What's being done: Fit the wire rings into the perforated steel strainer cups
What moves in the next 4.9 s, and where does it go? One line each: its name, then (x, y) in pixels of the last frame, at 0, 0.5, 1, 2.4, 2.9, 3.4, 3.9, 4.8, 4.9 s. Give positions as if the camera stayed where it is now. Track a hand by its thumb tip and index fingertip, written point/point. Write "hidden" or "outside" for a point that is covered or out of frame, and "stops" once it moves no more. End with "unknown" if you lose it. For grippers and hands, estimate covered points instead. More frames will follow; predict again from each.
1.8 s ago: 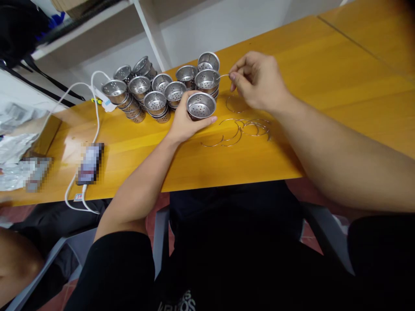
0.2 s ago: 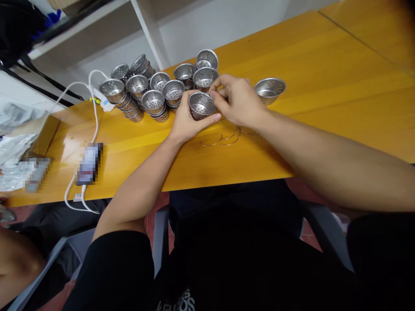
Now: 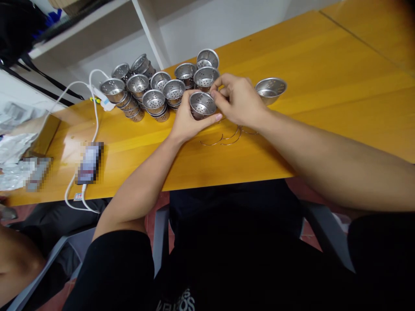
perforated steel strainer cup: (203, 105) (204, 108) (202, 107) (202, 95) (209, 64) (205, 69) (200, 68) stops
thin wire ring: (209, 94) (206, 100) (206, 106) hidden hidden hidden hidden hidden hidden
stack of steel strainer cups: (206, 81) (206, 81) (206, 81) (206, 81) (206, 81) (203, 88) (199, 86) stops
left hand: (216, 122)/(202, 93) (217, 117)/(204, 98) (214, 125)/(206, 97) (213, 115)/(203, 93) (214, 115)/(209, 107) (215, 116)/(211, 106) (215, 116)/(210, 105) (208, 111)/(205, 110) (207, 110)/(205, 109)
right hand: (200, 98)/(213, 99) (198, 98)/(209, 99) (197, 109)/(214, 100) (210, 103)/(209, 98) (205, 77)/(206, 77) (205, 81)/(203, 60) (203, 90)/(205, 67) (202, 103)/(204, 78) (202, 103)/(204, 79)

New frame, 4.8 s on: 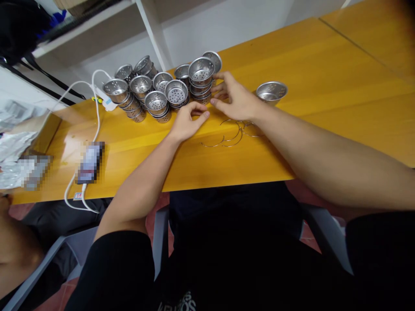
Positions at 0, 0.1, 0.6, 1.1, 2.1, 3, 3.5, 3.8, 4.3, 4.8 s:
perforated steel strainer cup: (201, 71) (201, 71) (196, 77) (197, 83) stops
stack of steel strainer cups: (201, 90) (201, 90) (199, 93) (199, 98) (199, 98) hidden hidden hidden hidden hidden
perforated steel strainer cup: (271, 92) (271, 92) (271, 92) (271, 92) hidden (208, 110) stops
thin wire ring: hidden hidden hidden hidden hidden hidden (238, 119) (235, 117) (230, 114) (232, 112)
left hand: (209, 112)/(207, 111) (208, 112)/(206, 110) (207, 113)/(205, 111) (206, 113)/(204, 105) (209, 113)/(207, 114) (220, 121)/(209, 100) (220, 123)/(210, 100) (220, 124)/(210, 100) (220, 127)/(210, 102) (220, 127)/(208, 102)
right hand: (204, 104)/(206, 80) (203, 105)/(206, 81) (201, 112)/(203, 91) (204, 105)/(207, 82) unknown

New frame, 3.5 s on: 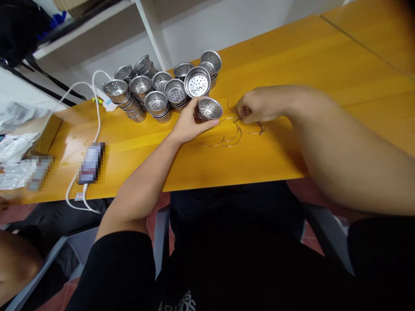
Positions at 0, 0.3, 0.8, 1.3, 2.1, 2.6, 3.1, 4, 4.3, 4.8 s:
thin wire ring: (239, 118) (235, 116) (230, 114) (232, 111) (227, 91) (225, 92) (225, 91) (224, 86) (225, 87) (212, 103)
left hand: (221, 123)/(210, 100) (220, 123)/(210, 99) (221, 127)/(210, 101) (220, 127)/(209, 101) (208, 130)/(205, 96) (204, 126)/(208, 95) (212, 128)/(210, 94) (212, 129)/(210, 94) (206, 124)/(209, 97) (214, 131)/(211, 99)
right hand: (248, 119)/(247, 121) (242, 113)/(239, 117) (236, 108)/(232, 111) (235, 106)/(230, 109) (228, 92)/(223, 92) (222, 96)/(225, 94) (217, 95)/(220, 94) (214, 88)/(228, 88) (211, 88)/(229, 89) (199, 105)/(218, 103)

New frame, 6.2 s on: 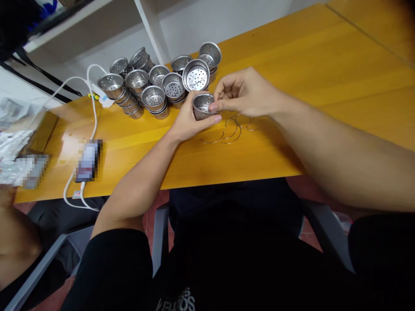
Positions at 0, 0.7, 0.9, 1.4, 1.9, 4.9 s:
perforated steel strainer cup: (203, 107) (203, 106) (205, 108) (223, 87) stops
stack of steel strainer cups: (121, 69) (121, 69) (121, 69) (121, 69) (121, 69) (111, 119)
left hand: (221, 119)/(208, 97) (220, 117)/(208, 97) (217, 122)/(203, 109) (206, 119)/(202, 110) (205, 119)/(203, 111) (118, 118)/(108, 108)
right hand: (204, 117)/(215, 101) (211, 121)/(210, 115) (212, 123)/(215, 111) (225, 96)/(229, 93) (222, 96)/(226, 83) (229, 81)/(231, 76)

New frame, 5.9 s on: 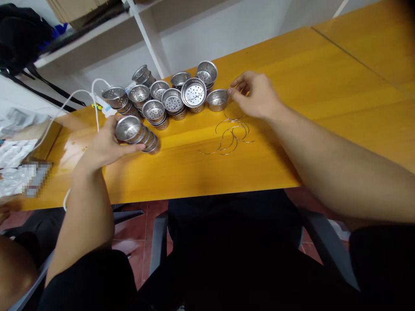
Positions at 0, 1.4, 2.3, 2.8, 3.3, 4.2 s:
stack of steel strainer cups: (139, 136) (275, 62) (275, 66) (275, 69) (276, 73) (276, 73)
perforated steel strainer cup: (129, 130) (282, 38) (288, 38) (291, 38) (258, 68) (207, 116)
left hand: (149, 147)/(130, 125) (206, 133)/(206, 129) (207, 134)/(207, 130) (208, 134)/(207, 131) (208, 134)/(208, 126) (213, 131)/(202, 110)
right hand: (227, 93)/(228, 91) (258, 85)/(275, 54) unknown

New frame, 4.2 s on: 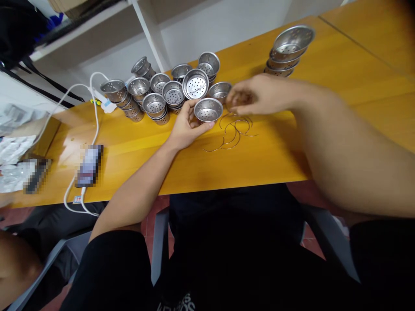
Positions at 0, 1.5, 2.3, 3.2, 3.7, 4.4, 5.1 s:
thin wire ring: (232, 113) (235, 102) (239, 90) (210, 113) (208, 114) (208, 115) (205, 117)
left hand: (214, 126)/(203, 104) (214, 129)/(204, 105) (210, 134)/(206, 101) (219, 135)/(206, 106) (221, 132)/(207, 109) (218, 127)/(207, 111) (216, 129)/(206, 107)
right hand: (225, 120)/(219, 106) (246, 102)/(237, 101) (229, 88)/(233, 83) (198, 113)/(214, 110) (197, 111)/(210, 109) (201, 112)/(211, 111) (203, 123)/(214, 112)

